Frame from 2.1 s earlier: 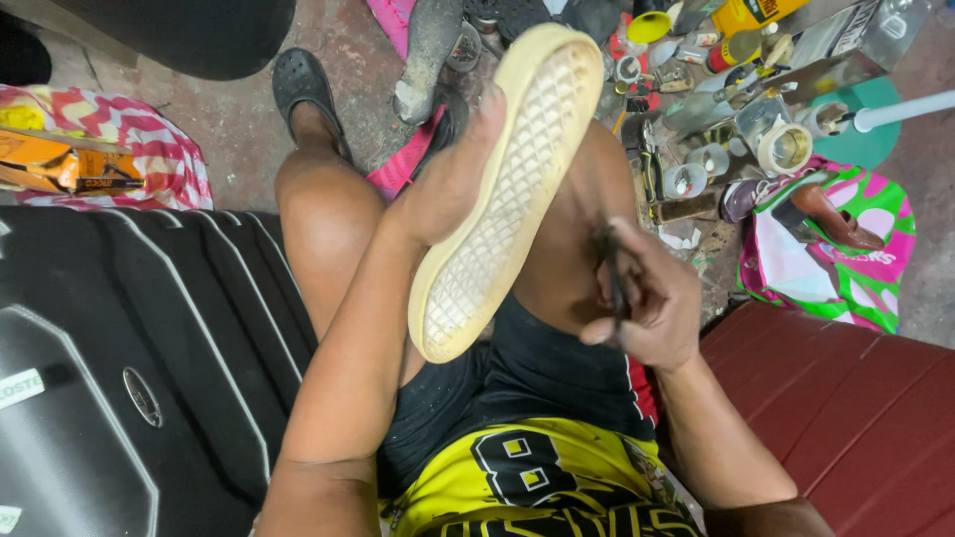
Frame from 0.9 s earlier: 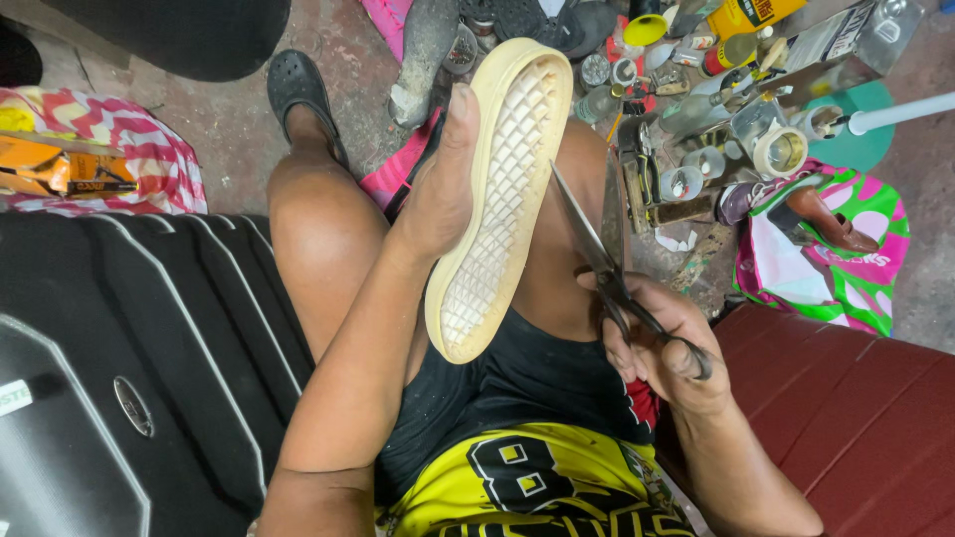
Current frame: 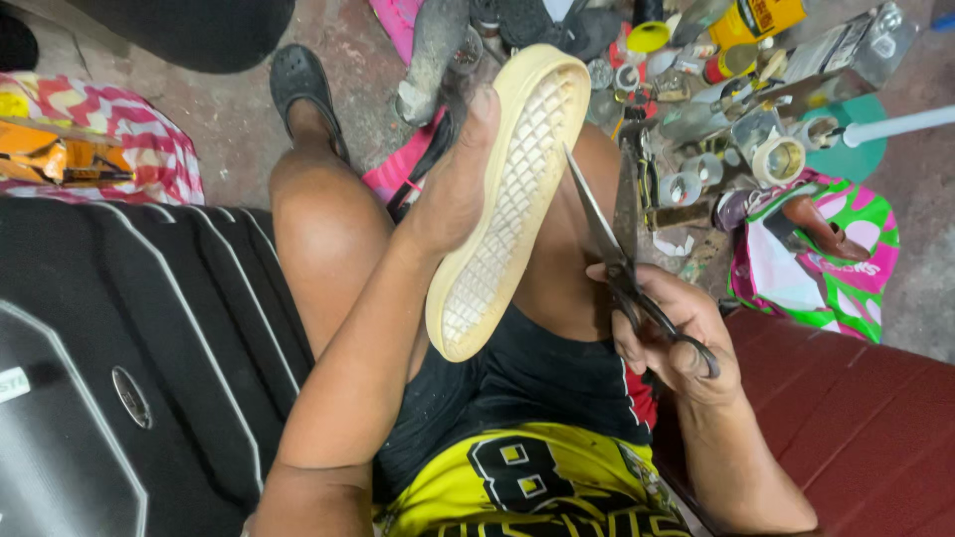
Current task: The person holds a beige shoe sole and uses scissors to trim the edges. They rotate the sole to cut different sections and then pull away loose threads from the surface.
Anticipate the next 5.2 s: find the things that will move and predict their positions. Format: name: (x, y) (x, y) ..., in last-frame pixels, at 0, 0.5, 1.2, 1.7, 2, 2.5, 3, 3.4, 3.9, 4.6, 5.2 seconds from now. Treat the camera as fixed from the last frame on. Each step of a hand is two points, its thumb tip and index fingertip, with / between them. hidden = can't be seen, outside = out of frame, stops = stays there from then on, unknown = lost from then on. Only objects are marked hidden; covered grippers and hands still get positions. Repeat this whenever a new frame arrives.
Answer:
beige shoe sole: (512, 203) (518, 204) (514, 210) (514, 207) (511, 208) (514, 208) (506, 210) (495, 230) (505, 220) (498, 218) (494, 221)
large dark metal scissors: (624, 276) (624, 278) (640, 230) (629, 280) (614, 266) (631, 275) (612, 253) (627, 246) (640, 269) (627, 267) (705, 179)
left hand: (474, 96)/(560, 102) (489, 106)/(556, 103) (487, 88)/(565, 91) (488, 104)/(560, 103) (477, 98)/(556, 101) (489, 105)/(561, 104) (470, 80)/(556, 85) (500, 103)/(564, 119) (493, 109)/(556, 114) (489, 103)/(549, 111) (485, 81)/(557, 103)
right hand: (698, 342)/(599, 268) (712, 342)/(603, 275) (660, 296)/(616, 217) (715, 342)/(605, 278) (639, 356)/(599, 254) (699, 348)/(603, 271) (632, 336)/(600, 242) (623, 322)/(611, 223) (711, 353)/(613, 261) (716, 328)/(601, 260) (674, 282)/(674, 173)

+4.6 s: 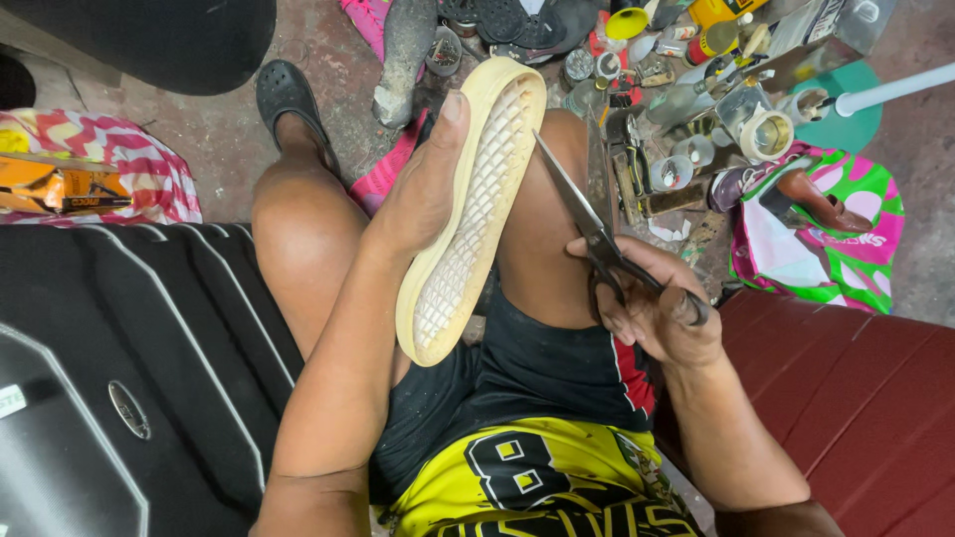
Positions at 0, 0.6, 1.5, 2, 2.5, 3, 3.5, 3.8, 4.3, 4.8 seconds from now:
beige shoe sole: (475, 212) (473, 216) (440, 183) (517, 153) (533, 125) (519, 156) (518, 155) (523, 148) (519, 163) (467, 185)
large dark metal scissors: (604, 251) (670, 157) (512, 157) (595, 133) hidden hidden hidden hidden (589, 138) (541, 156)
left hand: (451, 100)/(518, 103) (448, 78)/(526, 95) (306, 86)/(415, 53) (298, 66)/(273, 30) (300, 244)/(309, 220) (357, 287)/(285, 283) (319, 209)/(244, 176) (231, 175)/(268, 141) (284, 240)/(328, 226) (358, 110)/(442, 61)
right hand: (691, 304)/(582, 246) (645, 261)/(642, 153) (495, 230)/(499, 158) (567, 211)/(560, 142) (585, 187)/(557, 140) (572, 187)/(539, 137) (580, 199)/(551, 135) (583, 202)/(553, 129) (578, 215)/(552, 143) (520, 236)/(510, 161)

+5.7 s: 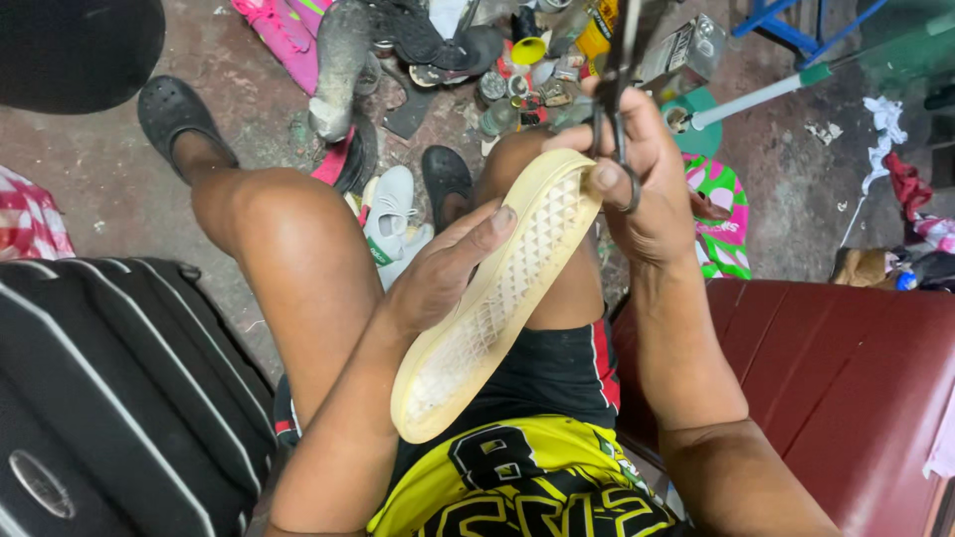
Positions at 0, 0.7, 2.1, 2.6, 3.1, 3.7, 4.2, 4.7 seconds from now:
beige shoe sole: (500, 294) (385, 290) (428, 286) (373, 240) (391, 248) (383, 287) (376, 286) (389, 285)
large dark metal scissors: (613, 82) (574, 94) (594, 273) (556, 265) (579, 255) (584, 291) (587, 287) (582, 298)
left hand: (496, 210)/(541, 210) (523, 284)/(449, 160) (490, 231)/(480, 176) (481, 225)/(427, 143) (495, 276)/(473, 183) (476, 249)/(451, 183) (448, 194)/(440, 144) (456, 234)/(449, 168)
right hand: (603, 171)/(597, 91) (554, 158)/(550, 101) (702, 266)/(565, 297) (612, 312)/(533, 267) (628, 332)/(553, 278) (688, 295)/(553, 316) (690, 283)/(556, 311) (690, 298)/(553, 320)

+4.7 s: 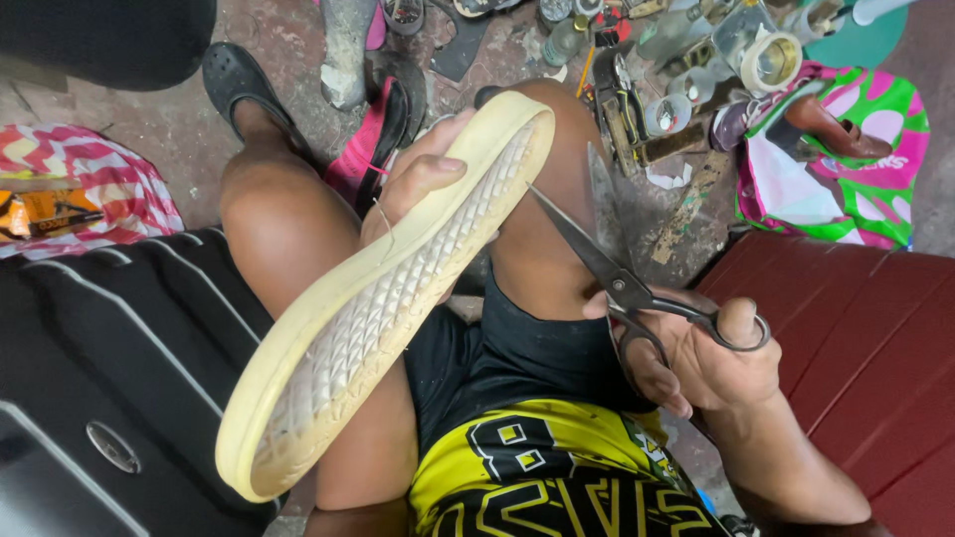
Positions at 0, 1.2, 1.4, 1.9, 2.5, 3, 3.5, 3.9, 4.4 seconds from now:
beige shoe sole: (391, 283) (389, 298) (365, 283) (349, 274) (353, 287) (276, 245) (342, 299) (291, 272) (287, 257)
large dark metal scissors: (624, 288) (634, 269) (611, 272) (607, 272) (619, 258) (610, 246) (612, 274) (603, 260) (612, 269)
left hand: (464, 224)/(456, 146) (480, 246)/(451, 167) (494, 228)/(438, 153) (490, 226)/(421, 153) (478, 244)/(435, 150) (445, 237)/(409, 137) (464, 249)/(431, 163) (445, 241)/(407, 145) (443, 255)/(408, 150)
right hand: (758, 304)/(593, 306) (776, 276)/(601, 295) (714, 315)/(585, 278) (704, 324)/(583, 272) (724, 288)/(593, 267) (636, 335)/(590, 241) (716, 314)/(588, 283) (673, 314)/(585, 254) (682, 332)/(593, 262)

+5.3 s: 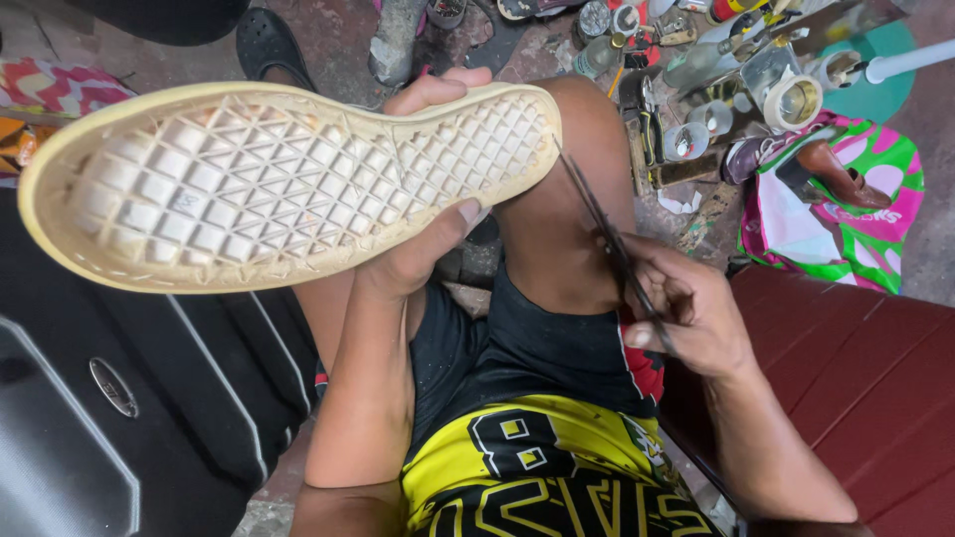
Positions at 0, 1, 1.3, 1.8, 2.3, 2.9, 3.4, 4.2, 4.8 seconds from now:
beige shoe sole: (310, 185) (308, 230) (305, 203) (308, 124) (455, 46) (408, 37) (178, 73) (134, 107) (199, 73)
large dark metal scissors: (618, 251) (635, 280) (637, 266) (616, 239) (621, 227) (608, 208) (576, 246) (524, 223) (528, 212)
left hand: (472, 211)/(454, 104) (483, 238)/(471, 137) (478, 229)/(469, 128) (456, 186)/(469, 90) (476, 94)/(491, 87) outside (342, 129)/outside (302, 149)/outside (307, 118)/(291, 7)
right hand: (628, 338)/(613, 241) (723, 344)/(617, 284) (709, 330)/(620, 266) (628, 328)/(620, 225) (642, 301)/(611, 215) (612, 283)/(603, 192) (670, 299)/(562, 242) (589, 268)/(514, 226) (594, 258)/(520, 215)

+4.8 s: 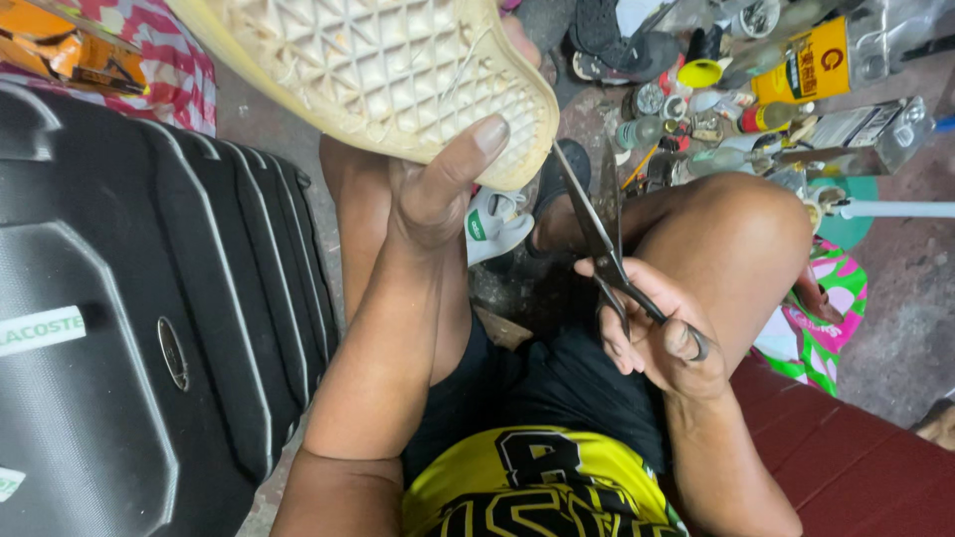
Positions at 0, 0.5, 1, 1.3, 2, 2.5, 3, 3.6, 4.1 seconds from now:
beige shoe sole: (395, 67) (398, 67) (444, 79) (425, 70) (438, 78) (455, 87) (432, 84) (425, 93) (466, 101)
large dark metal scissors: (610, 270) (602, 254) (608, 252) (597, 262) (593, 264) (611, 267) (590, 273) (600, 276) (602, 275)
left hand: (489, 141)/(498, 35) (435, 93)/(477, 46) (438, 56)/(509, 30) (438, 79)/(487, 52) (373, 29)/(455, 17) (362, 79)/(448, 16) (314, 102)/(391, 5) (311, 110)/(412, 23) (362, 79)/(436, 17)
right hand: (686, 333)/(586, 268) (671, 319)/(583, 252) (630, 338)/(588, 236) (647, 324)/(577, 257) (618, 338)/(580, 252) (658, 340)/(587, 252) (639, 333)/(569, 265) (660, 331)/(576, 266) (646, 350)/(581, 262)

